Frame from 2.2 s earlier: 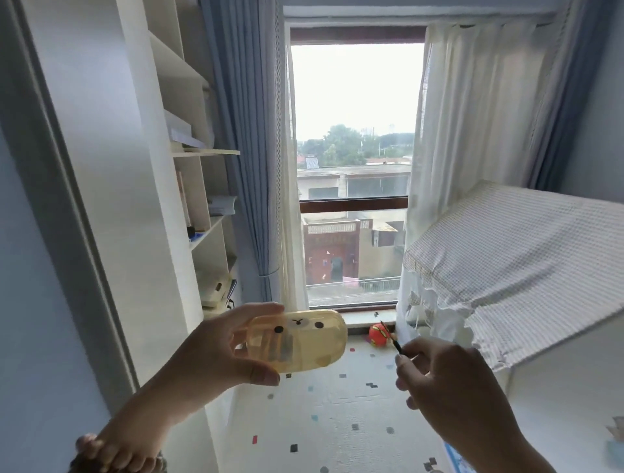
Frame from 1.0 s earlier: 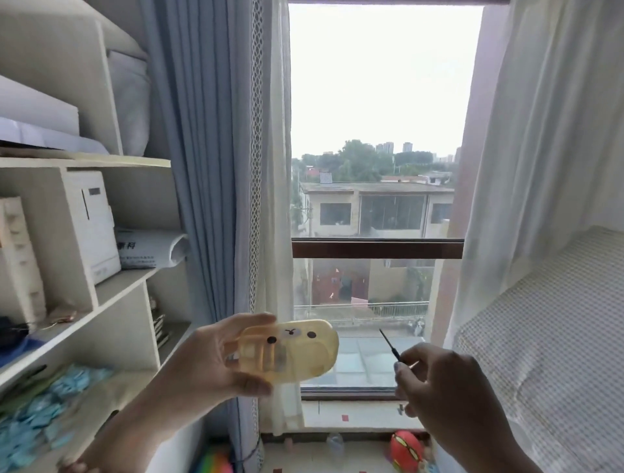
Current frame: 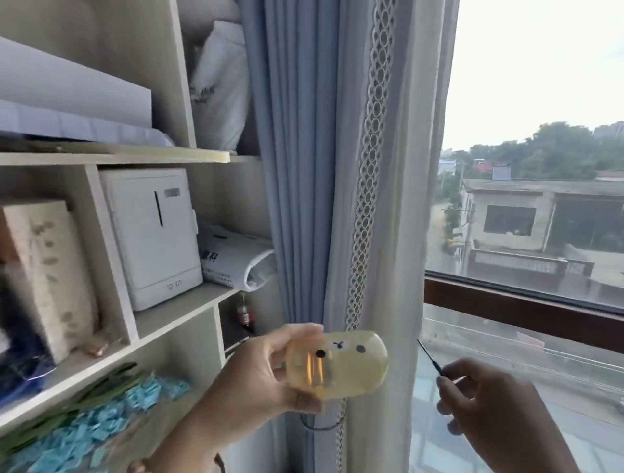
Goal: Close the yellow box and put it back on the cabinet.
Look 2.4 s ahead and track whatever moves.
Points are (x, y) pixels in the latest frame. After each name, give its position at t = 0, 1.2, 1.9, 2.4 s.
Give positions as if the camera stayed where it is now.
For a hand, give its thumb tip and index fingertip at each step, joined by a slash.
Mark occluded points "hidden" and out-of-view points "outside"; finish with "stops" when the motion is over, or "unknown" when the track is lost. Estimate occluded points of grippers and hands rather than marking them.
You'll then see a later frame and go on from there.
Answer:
translucent yellow bear-face box: (336, 365) (187, 291) (176, 301) (181, 290)
small black-handled screwdriver: (437, 367) (210, 286) (202, 295) (203, 290)
left hand: (320, 416)/(318, 334) (192, 310)/(171, 280) (165, 314)/(149, 287) (172, 305)/(184, 276)
right hand: (438, 389)/(437, 399) (209, 304)/(212, 294) (205, 316)/(212, 306) (205, 317)/(208, 292)

